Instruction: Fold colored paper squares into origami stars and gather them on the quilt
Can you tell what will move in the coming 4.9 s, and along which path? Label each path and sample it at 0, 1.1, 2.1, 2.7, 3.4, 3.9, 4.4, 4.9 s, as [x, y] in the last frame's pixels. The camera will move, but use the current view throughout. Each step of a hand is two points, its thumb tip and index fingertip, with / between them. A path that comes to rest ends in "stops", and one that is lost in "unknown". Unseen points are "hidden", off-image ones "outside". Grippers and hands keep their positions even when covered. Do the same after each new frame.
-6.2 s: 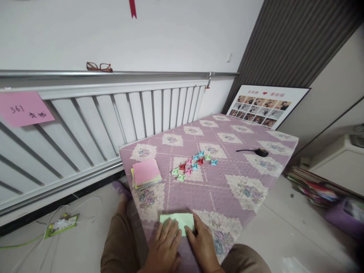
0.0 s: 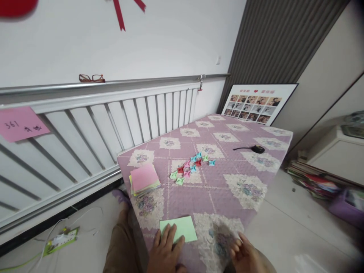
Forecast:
light green paper square: [179, 230] [173, 231] [177, 236] [182, 249] [182, 239] stops
left hand: [178, 268]/[183, 238] [160, 251]/[162, 225] [172, 258]/[173, 249] [171, 264]/[177, 258] [174, 244]/[173, 250] [175, 238]/[171, 245] [174, 238]/[171, 245] [176, 242]/[183, 237]
right hand: [237, 238]/[238, 237] [177, 231]/[177, 225] [180, 244]/[174, 244] [196, 263]/[185, 256] [189, 244]/[192, 252] [190, 240]/[194, 251] [191, 239]/[195, 250] [191, 241]/[194, 246]

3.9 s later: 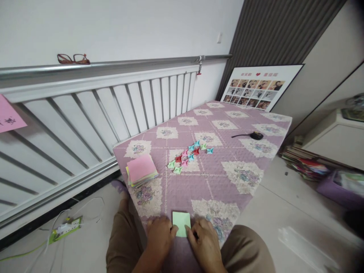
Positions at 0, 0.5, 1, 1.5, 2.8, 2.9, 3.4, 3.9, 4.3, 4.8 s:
light green paper square: [181, 224] [181, 224] [182, 224] [181, 224] [185, 217] [184, 221] [183, 239] [183, 235] stops
left hand: [174, 224]/[171, 230] [173, 224]/[171, 230] [175, 228]/[182, 222] [171, 231]/[175, 211] [168, 232]/[165, 209] [166, 235]/[163, 211] [165, 249]/[173, 254] [165, 248]/[166, 253] [164, 242]/[164, 249] [164, 241]/[167, 239]
right hand: [189, 225]/[193, 235] [189, 224]/[193, 234] [189, 226]/[192, 230] [188, 216]/[192, 214] [193, 226]/[194, 228] [194, 232]/[190, 234] [187, 259]/[180, 255] [185, 248]/[186, 253] [183, 242]/[188, 250] [183, 240]/[187, 244]

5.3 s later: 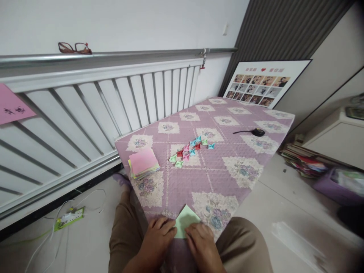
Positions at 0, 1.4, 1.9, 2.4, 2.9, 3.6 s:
light green paper square: [185, 223] [177, 214] [184, 219] [185, 218] [185, 214] [186, 214]
left hand: [171, 236]/[178, 229] [154, 205]/[159, 204] [177, 235]/[182, 217] [174, 227]/[181, 223] [172, 213]/[171, 216] [175, 218]/[179, 216]
right hand: [187, 233]/[184, 232] [186, 211]/[186, 215] [193, 217]/[192, 212] [190, 231]/[186, 227] [188, 222]/[188, 227] [189, 221]/[190, 224]

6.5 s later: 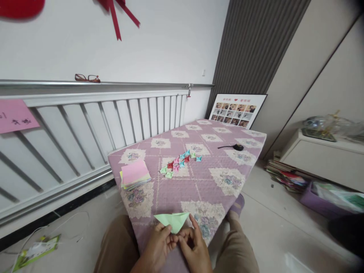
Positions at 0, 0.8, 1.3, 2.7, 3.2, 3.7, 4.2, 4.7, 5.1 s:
light green paper square: [173, 221] [173, 244] [175, 246] [177, 254] [178, 257] [173, 248] [173, 247] [173, 244] [172, 242]
right hand: [182, 233]/[190, 214] [185, 247]/[182, 243] [180, 245]/[177, 248] [182, 243]/[179, 245] [185, 245]/[179, 244] [185, 244]/[176, 238] [183, 249]/[173, 240] [184, 259]/[172, 242] [175, 232]/[174, 212]

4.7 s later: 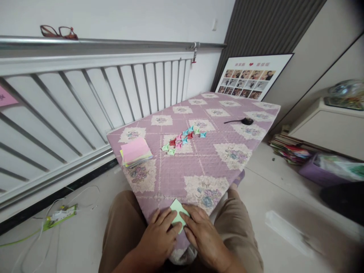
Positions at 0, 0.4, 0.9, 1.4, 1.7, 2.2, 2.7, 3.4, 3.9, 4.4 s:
left hand: [175, 238]/[182, 224] [178, 253]/[182, 227] [181, 254]/[182, 230] [172, 244]/[178, 223] [167, 226]/[175, 216] [170, 224]/[175, 219] [172, 222]/[175, 217] [170, 214]/[173, 217] [169, 210]/[167, 214] [169, 211]/[172, 210]
right hand: [189, 227]/[178, 213] [180, 205]/[179, 187] [174, 189]/[174, 176] [184, 221]/[178, 218] [184, 230]/[177, 217] [182, 228]/[177, 218] [182, 226]/[178, 218] [182, 216]/[180, 217] [181, 208]/[186, 214] [181, 207]/[186, 212]

